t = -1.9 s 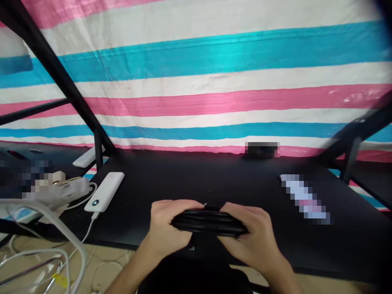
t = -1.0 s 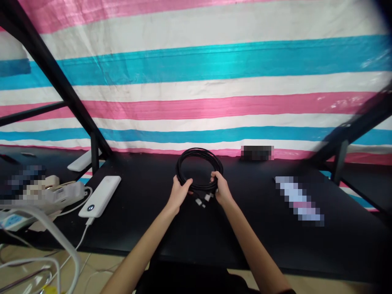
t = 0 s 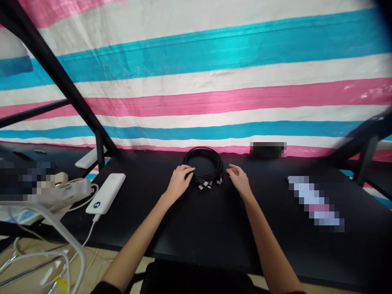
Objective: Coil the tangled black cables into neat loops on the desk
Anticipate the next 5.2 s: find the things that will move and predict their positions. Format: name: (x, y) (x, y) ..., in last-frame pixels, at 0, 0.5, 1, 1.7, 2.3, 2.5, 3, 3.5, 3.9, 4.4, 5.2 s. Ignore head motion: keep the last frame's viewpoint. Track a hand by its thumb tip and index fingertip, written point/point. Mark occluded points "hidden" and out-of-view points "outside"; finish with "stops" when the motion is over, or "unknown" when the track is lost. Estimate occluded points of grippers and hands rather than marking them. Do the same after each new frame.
bundle of black cables: (203, 165) (203, 164) (181, 169) (148, 166) (147, 160) (145, 161) (147, 163) (148, 164) (138, 156) (151, 169) (155, 167)
left hand: (192, 174)/(196, 170) (220, 179)/(214, 173) (190, 185)/(188, 178) (160, 169)/(158, 165) (139, 155)/(143, 154) (128, 152)/(132, 150) (151, 158)/(155, 158) (146, 152)/(146, 156) (102, 130)/(111, 131) (144, 154)/(140, 153) (141, 160)/(135, 159)
right hand: (227, 169)/(228, 164) (227, 168)/(224, 166) (227, 169)/(225, 166) (224, 172)/(221, 170) (223, 176)/(219, 173) (222, 176)/(218, 174) (222, 176)/(218, 174) (222, 177)/(218, 174) (221, 177)/(218, 174) (221, 177)/(217, 175) (203, 174)/(202, 174)

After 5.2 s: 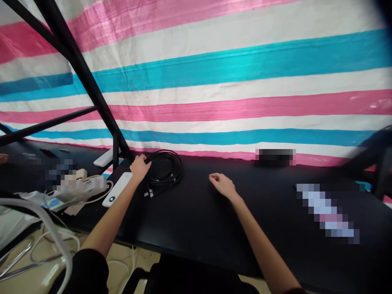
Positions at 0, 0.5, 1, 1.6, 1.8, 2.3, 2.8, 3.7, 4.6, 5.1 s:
bundle of black cables: (164, 168) (161, 168) (156, 161) (182, 176) (189, 178) (200, 182) (200, 185) (195, 188) (201, 189) (195, 184)
left hand: (152, 161)/(147, 160) (148, 159)/(145, 156) (139, 140)/(139, 146) (198, 158)/(200, 167) (168, 169)/(162, 164) (156, 181)/(156, 186) (103, 154)/(116, 157) (174, 178)/(177, 181) (135, 176)/(138, 176) (167, 188)/(166, 172)
right hand: (210, 177)/(209, 177) (177, 162)/(175, 161) (179, 142)/(175, 142) (193, 186)/(191, 175) (211, 176)/(203, 175) (250, 170)/(242, 162) (313, 196)/(307, 191) (212, 194)/(210, 190) (290, 174)/(279, 174) (247, 176)/(237, 177)

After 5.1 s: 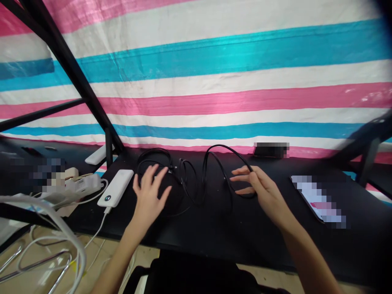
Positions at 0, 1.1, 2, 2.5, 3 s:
bundle of black cables: (196, 180) (194, 178) (196, 171) (211, 176) (195, 181)
left hand: (166, 185)/(165, 169) (191, 186)/(196, 184) (112, 152)/(107, 149) (237, 194)/(250, 198) (186, 174)/(188, 173)
right hand: (250, 170)/(238, 172) (221, 182)/(213, 185) (313, 171)/(300, 172) (209, 187)/(210, 161) (207, 199)/(197, 186)

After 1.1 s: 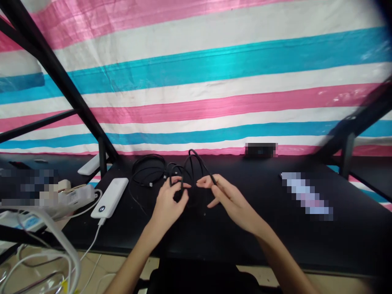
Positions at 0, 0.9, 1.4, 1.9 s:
bundle of black cables: (187, 181) (187, 174) (201, 178) (189, 184)
left hand: (185, 190)/(190, 187) (104, 162)/(99, 159) (223, 194)/(233, 196) (180, 178)/(181, 178)
right hand: (212, 184)/(205, 188) (295, 167)/(285, 169) (201, 190)/(201, 164) (203, 202)/(192, 189)

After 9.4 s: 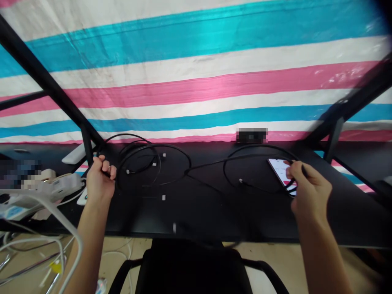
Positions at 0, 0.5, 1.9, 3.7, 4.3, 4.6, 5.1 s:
bundle of black cables: (190, 176) (183, 178) (182, 201) (180, 183) (187, 171) (182, 171) (181, 170)
left hand: (100, 155)/(107, 158) (100, 155)/(109, 157) (134, 191)/(145, 192) (156, 184)/(161, 174) (124, 171)/(129, 163) (145, 175)/(145, 167) (161, 173)/(161, 167)
right hand: (289, 161)/(290, 173) (248, 146)/(245, 147) (171, 185)/(176, 180) (196, 207)/(195, 206) (235, 168)/(231, 169) (218, 167)/(212, 148) (167, 184)/(169, 172)

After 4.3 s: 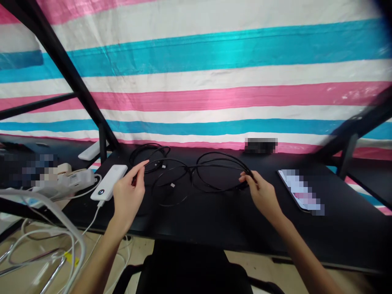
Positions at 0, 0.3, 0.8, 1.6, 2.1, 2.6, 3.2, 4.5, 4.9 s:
bundle of black cables: (193, 176) (189, 173) (185, 172) (190, 176) (181, 176) (183, 172) (187, 174) (181, 185) (185, 185)
left hand: (142, 169)/(145, 162) (161, 174)/(159, 167) (174, 174)/(173, 169) unknown
right hand: (246, 175)/(241, 176) (230, 173)/(225, 154) (180, 185)/(181, 174) (292, 162)/(288, 168) (215, 179)/(206, 157) (191, 168)/(196, 170) (249, 154)/(247, 158) (192, 192)/(191, 195) (203, 206)/(219, 203)

